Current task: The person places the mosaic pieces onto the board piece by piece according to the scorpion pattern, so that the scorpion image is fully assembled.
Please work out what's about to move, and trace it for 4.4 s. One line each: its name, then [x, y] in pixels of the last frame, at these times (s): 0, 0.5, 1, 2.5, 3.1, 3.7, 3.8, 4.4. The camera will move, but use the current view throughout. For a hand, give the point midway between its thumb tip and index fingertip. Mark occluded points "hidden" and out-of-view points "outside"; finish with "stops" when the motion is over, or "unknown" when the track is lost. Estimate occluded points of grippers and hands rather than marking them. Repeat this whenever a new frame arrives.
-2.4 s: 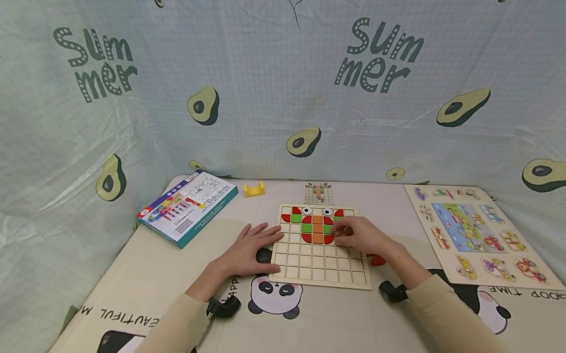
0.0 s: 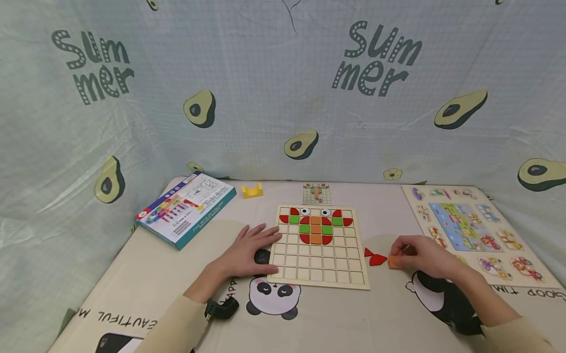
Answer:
orange square tile: [394, 262] [367, 251] [334, 244] [316, 250] stops
right hand: [387, 259] [362, 249] [330, 241] [322, 243] [353, 250] [366, 262] [367, 262] [368, 251]

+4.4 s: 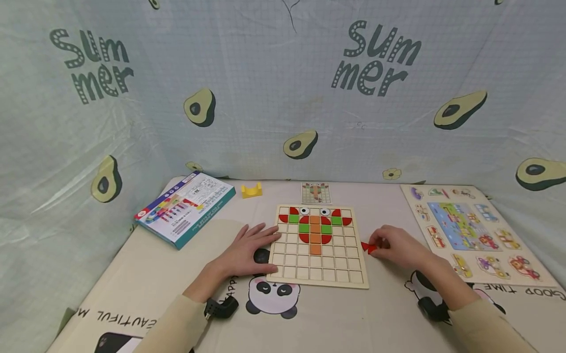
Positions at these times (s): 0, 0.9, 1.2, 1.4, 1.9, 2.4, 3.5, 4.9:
red quarter-circle tile: [372, 249] [375, 246] [370, 244] [364, 245] [354, 243] [351, 246] [331, 253] [316, 260]
right hand: [367, 250] [368, 249] [365, 248] [360, 247] [347, 246] [345, 249] [327, 251] [314, 262]

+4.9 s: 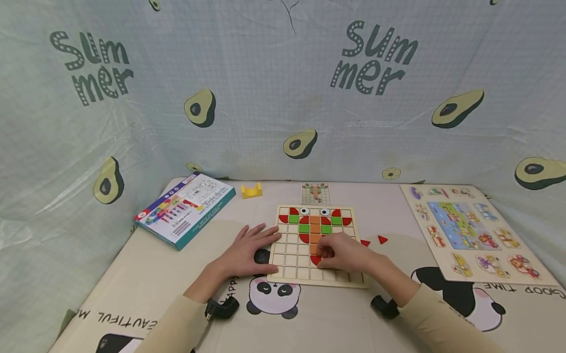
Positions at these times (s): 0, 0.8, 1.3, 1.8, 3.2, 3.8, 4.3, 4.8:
red triangle tile: [382, 239] [382, 239] [382, 239] [381, 238] [352, 241] [331, 256] [328, 261] [329, 263]
right hand: [314, 263] [344, 236] [363, 229] [375, 239] [347, 243] [327, 257] [322, 261] [323, 259]

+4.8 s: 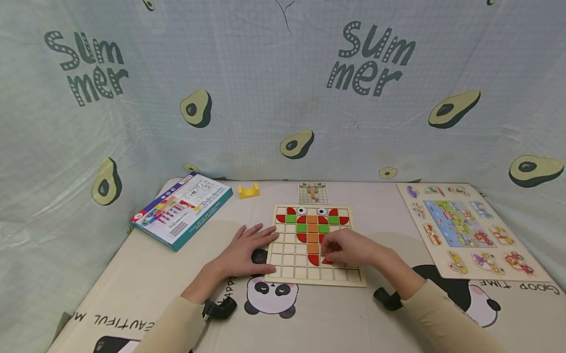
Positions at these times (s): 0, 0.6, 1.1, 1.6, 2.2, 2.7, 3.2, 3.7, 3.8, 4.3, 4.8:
red triangle tile: [362, 241] [362, 241] [362, 241] [362, 241] [362, 241] [362, 242] [363, 242] [359, 248] [352, 252] [330, 269] [327, 272]
right hand: [320, 258] [318, 260] [318, 261] [328, 252] [355, 243] [361, 242] [359, 244] [355, 249] [348, 253] [326, 267] [324, 272]

